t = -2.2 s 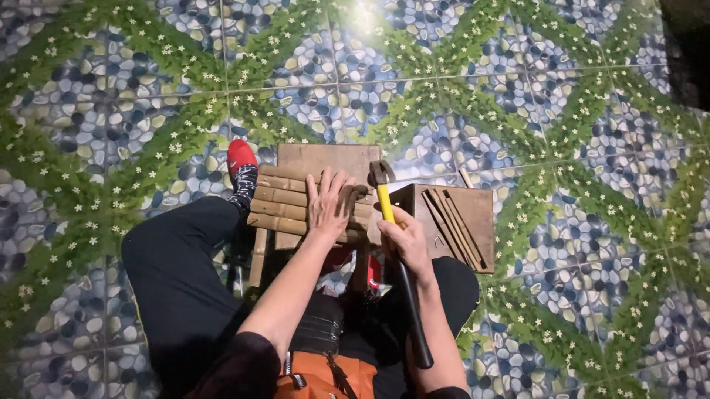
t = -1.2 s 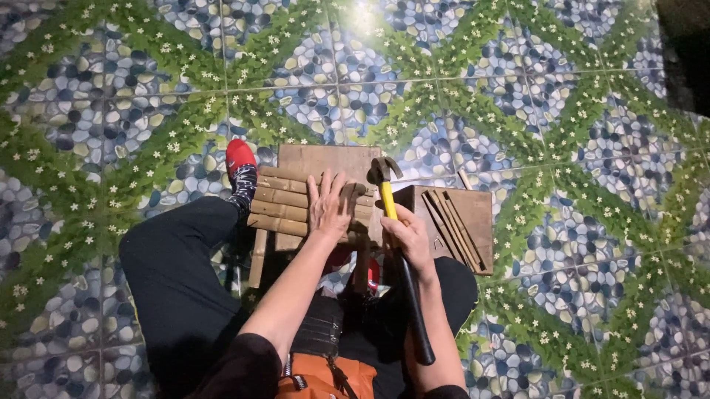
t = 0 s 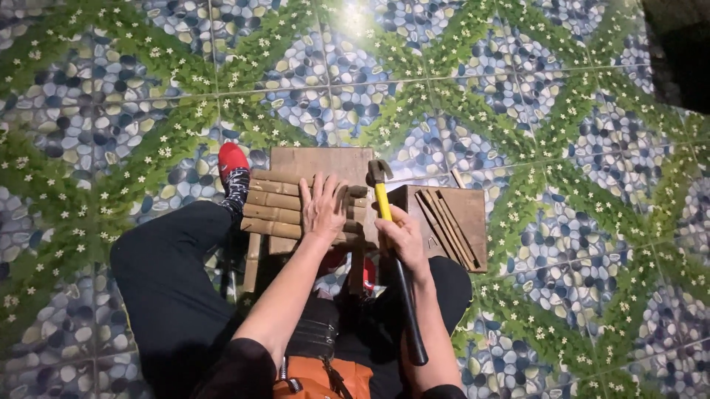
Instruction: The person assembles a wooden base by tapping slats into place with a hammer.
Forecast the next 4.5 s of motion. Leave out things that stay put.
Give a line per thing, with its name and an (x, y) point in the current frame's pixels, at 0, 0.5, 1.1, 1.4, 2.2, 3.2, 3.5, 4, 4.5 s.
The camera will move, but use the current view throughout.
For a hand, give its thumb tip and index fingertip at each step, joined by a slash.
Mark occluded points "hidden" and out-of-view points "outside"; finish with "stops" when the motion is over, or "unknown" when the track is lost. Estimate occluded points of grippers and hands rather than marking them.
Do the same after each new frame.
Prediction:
claw hammer with yellow and black handle: (385, 212) (374, 218) (380, 216) (379, 214) (382, 213) (362, 210) (360, 212) (351, 216) (357, 215)
bamboo slat base: (304, 209) (303, 209) (304, 209) (305, 209) (306, 211) (302, 207) (304, 208) (306, 208) (319, 195)
left hand: (347, 196)/(345, 186) (349, 195)/(345, 188) (348, 195)/(345, 187) (348, 193)/(345, 185) (347, 192)/(346, 186) (338, 199)/(335, 174) (260, 213)/(234, 194) (244, 223)/(240, 219) (275, 220)/(272, 214)
right hand: (376, 221)/(373, 215) (365, 227)/(364, 222) (371, 228)/(367, 220) (369, 225)/(367, 224) (373, 226)/(369, 220) (350, 219)/(352, 200) (343, 222)/(345, 206) stops

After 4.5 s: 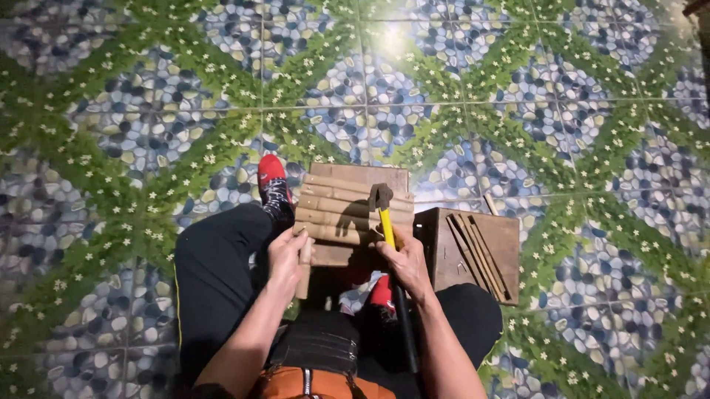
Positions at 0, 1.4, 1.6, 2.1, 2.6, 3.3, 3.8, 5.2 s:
claw hammer with yellow and black handle: (389, 237) (320, 245) (294, 239) (282, 258) (302, 263) (305, 261) (306, 255) (297, 255)
bamboo slat base: (353, 214) (381, 216) (381, 216) (381, 210) stops
left hand: (307, 234)/(305, 228) (336, 264)/(319, 224) (308, 250)/(290, 217) (291, 268)/(280, 241) (311, 275)/(306, 247) (310, 274)/(307, 248) (310, 266)/(308, 240) (301, 267)/(301, 240)
right hand: (373, 245)/(375, 229) (363, 251)/(371, 211) (366, 255)/(368, 213) (359, 238)/(367, 205) (357, 233)/(363, 204) (355, 228)/(357, 207) stops

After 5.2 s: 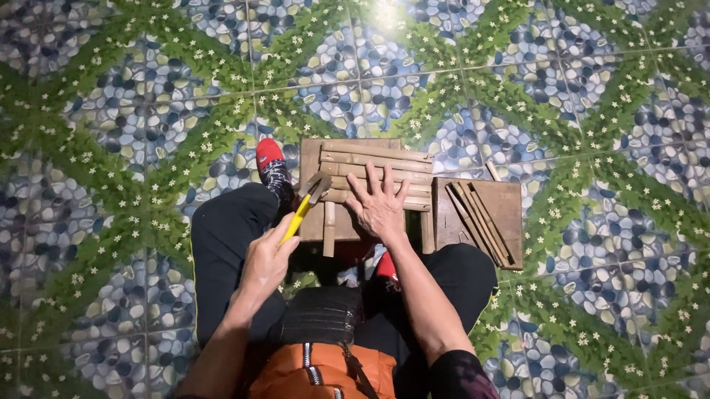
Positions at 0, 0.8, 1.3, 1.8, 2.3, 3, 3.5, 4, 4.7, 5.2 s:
right hand: (346, 200)/(350, 178) (344, 199)/(350, 176) (344, 200)/(350, 177) (345, 200)/(350, 176) (344, 200)/(349, 176) (340, 207)/(354, 170) (339, 195)/(349, 164) stops

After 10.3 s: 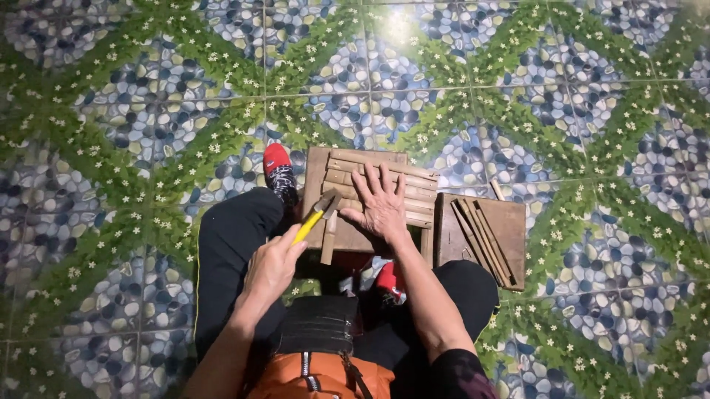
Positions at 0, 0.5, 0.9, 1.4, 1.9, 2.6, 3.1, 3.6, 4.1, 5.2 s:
claw hammer with yellow and black handle: (302, 234) (301, 232) (299, 232) (297, 231) (298, 231) (314, 226) (391, 211) (427, 203) (418, 209) (413, 208)
left hand: (304, 243)/(301, 224) (303, 244)/(300, 223) (299, 244)/(295, 223) (299, 242)/(294, 221) (298, 243)/(295, 221) (322, 237)/(310, 206) (371, 230)/(372, 199) (369, 222)/(385, 166) (366, 216)/(378, 165) (369, 190)/(350, 172)
right hand: (339, 213)/(354, 174) (338, 213)/(353, 174) (338, 213)/(354, 173) (338, 213)/(353, 173) (338, 213)/(353, 174) (345, 207)/(337, 197) (372, 212)/(373, 201) (410, 205)/(412, 193) (404, 206)/(406, 194) (398, 211)/(397, 201)

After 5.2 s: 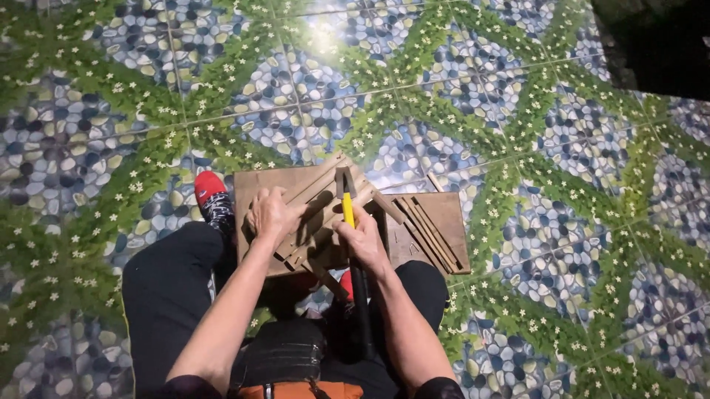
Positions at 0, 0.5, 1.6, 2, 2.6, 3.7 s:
claw hammer with yellow and black handle: (349, 219) (347, 223) (344, 262) (338, 279) (329, 284) (339, 281)
bamboo slat base: (314, 215) (280, 207) (270, 214) (270, 209) (268, 210) (266, 213)
left hand: (307, 207)/(285, 192) (246, 216)/(243, 217) (315, 265)/(312, 227) (317, 259)/(311, 227) (314, 260)/(309, 229) (307, 258)/(307, 231)
right hand: (335, 225)/(333, 215) (333, 228)/(332, 219) (335, 269)/(331, 270) (331, 285)/(327, 289) (319, 287)/(316, 294) (331, 282)/(321, 280)

